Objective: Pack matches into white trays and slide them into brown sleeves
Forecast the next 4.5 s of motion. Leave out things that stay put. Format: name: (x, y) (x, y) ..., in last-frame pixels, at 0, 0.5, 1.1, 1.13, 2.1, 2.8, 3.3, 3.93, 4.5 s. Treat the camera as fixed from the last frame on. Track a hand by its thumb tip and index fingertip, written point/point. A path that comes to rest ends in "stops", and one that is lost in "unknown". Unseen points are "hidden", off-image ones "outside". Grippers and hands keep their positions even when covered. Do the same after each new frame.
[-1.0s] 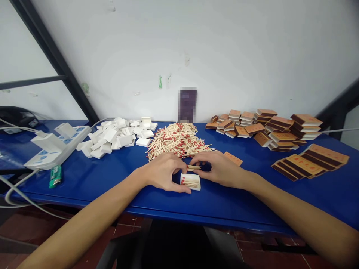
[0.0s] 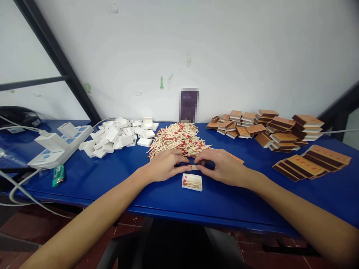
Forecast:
left hand: (192, 169)/(191, 164) (191, 169)/(190, 166) (189, 168)/(189, 167) (189, 168)/(189, 167) (189, 167)/(188, 166) (190, 168)/(189, 166) (188, 167)/(187, 167) (188, 166)/(187, 166) (188, 174)/(186, 173)
right hand: (198, 166)/(197, 167) (199, 166)/(200, 170) (197, 167)/(198, 169) (198, 167)/(199, 169) (196, 163)/(196, 164) (193, 167)/(195, 170) (193, 167)/(193, 169) (194, 166)/(192, 167) (195, 175)/(195, 177)

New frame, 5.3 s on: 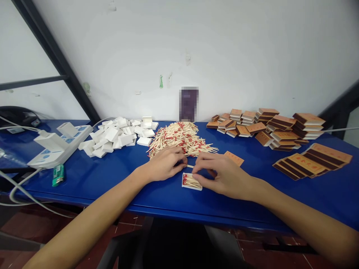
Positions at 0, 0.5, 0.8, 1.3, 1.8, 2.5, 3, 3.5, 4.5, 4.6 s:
left hand: (186, 165)/(186, 166) (188, 163)/(186, 166) (189, 177)/(189, 178) (181, 159)/(183, 158) (170, 147)/(168, 153) (176, 137)/(174, 143) (181, 148)/(181, 151) (183, 148)/(181, 152) (181, 162)/(186, 162) (181, 164)/(185, 163)
right hand: (195, 174)/(194, 178) (194, 158)/(196, 165) (198, 155)/(200, 164) (195, 188)/(192, 182) (197, 193)/(195, 187) (198, 157)/(194, 153) (200, 154)/(199, 155) (199, 156)/(198, 158) (201, 164)/(190, 166) (199, 165)/(189, 167)

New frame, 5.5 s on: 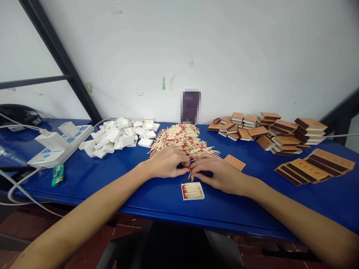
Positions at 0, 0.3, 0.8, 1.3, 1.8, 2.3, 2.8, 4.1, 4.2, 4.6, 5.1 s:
left hand: (189, 169)/(186, 169) (184, 165)/(187, 167) (182, 165)/(187, 168) (181, 165)/(186, 168) (182, 166)/(188, 169) (182, 169)/(189, 170) (183, 169)/(189, 171) (181, 166)/(185, 168) (181, 167)/(185, 169) (183, 169)/(188, 170) (182, 159)/(187, 162)
right hand: (195, 174)/(191, 177) (196, 170)/(194, 172) (200, 167)/(196, 168) (204, 163)/(198, 165) (203, 165)/(198, 167) (204, 169)/(197, 169) (201, 169)/(197, 170) (201, 162)/(201, 166) (203, 160)/(204, 164) (204, 164)/(203, 166) (205, 161)/(201, 159)

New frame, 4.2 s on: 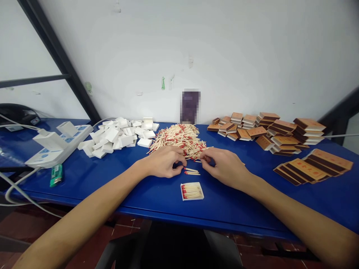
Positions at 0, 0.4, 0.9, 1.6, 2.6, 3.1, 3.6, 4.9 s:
left hand: (180, 167)/(184, 169) (182, 169)/(187, 170) (181, 159)/(186, 162) (181, 160)/(185, 162) (182, 158)/(186, 158) (181, 170)/(186, 167) (180, 172)/(188, 172) (193, 164)/(195, 165)

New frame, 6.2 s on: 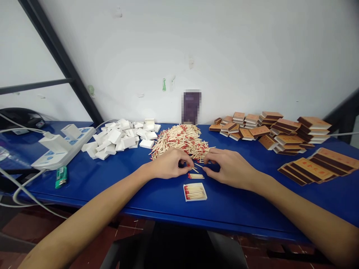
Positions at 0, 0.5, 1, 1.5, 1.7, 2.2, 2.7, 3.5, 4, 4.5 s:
left hand: (191, 169)/(193, 171) (191, 169)/(191, 171) (193, 171)/(192, 173) (191, 166)/(194, 167) (192, 171)/(196, 169) (189, 170)/(191, 171) (187, 172)/(190, 172) (188, 172)/(186, 173) (190, 174)/(188, 169) (192, 167)/(188, 168)
right hand: (205, 167)/(208, 167) (210, 163)/(205, 164) (203, 160)/(197, 161) (208, 160)/(205, 162) (208, 162)/(207, 163) (207, 164)/(206, 166) (199, 166)/(201, 171) (195, 172)/(200, 175) (196, 179)/(198, 175) (198, 172)/(197, 173)

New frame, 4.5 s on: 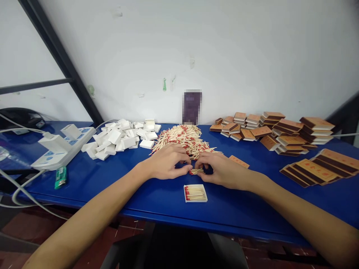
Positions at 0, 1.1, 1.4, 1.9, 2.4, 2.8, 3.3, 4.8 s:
white matchbox tray: (196, 194) (196, 194) (196, 194) (196, 194) (196, 194) (196, 194) (196, 194) (197, 186)
small bunch of red-tipped matches: (196, 172) (191, 170) (192, 169) (192, 169) (194, 170) (196, 178) (194, 193) (197, 185)
left hand: (193, 168)/(189, 168) (189, 171)/(187, 170) (188, 171)/(187, 170) (189, 171)/(186, 171) (187, 170)/(186, 170) (190, 181)/(187, 178) (187, 174)/(185, 176) (184, 170)/(184, 172)
right hand: (199, 173)/(198, 174) (194, 170)/(191, 172) (195, 170)/(191, 172) (196, 169)/(192, 172) (196, 170)/(194, 173) (198, 178)/(195, 183) (198, 192)/(197, 200) (200, 196)/(202, 188)

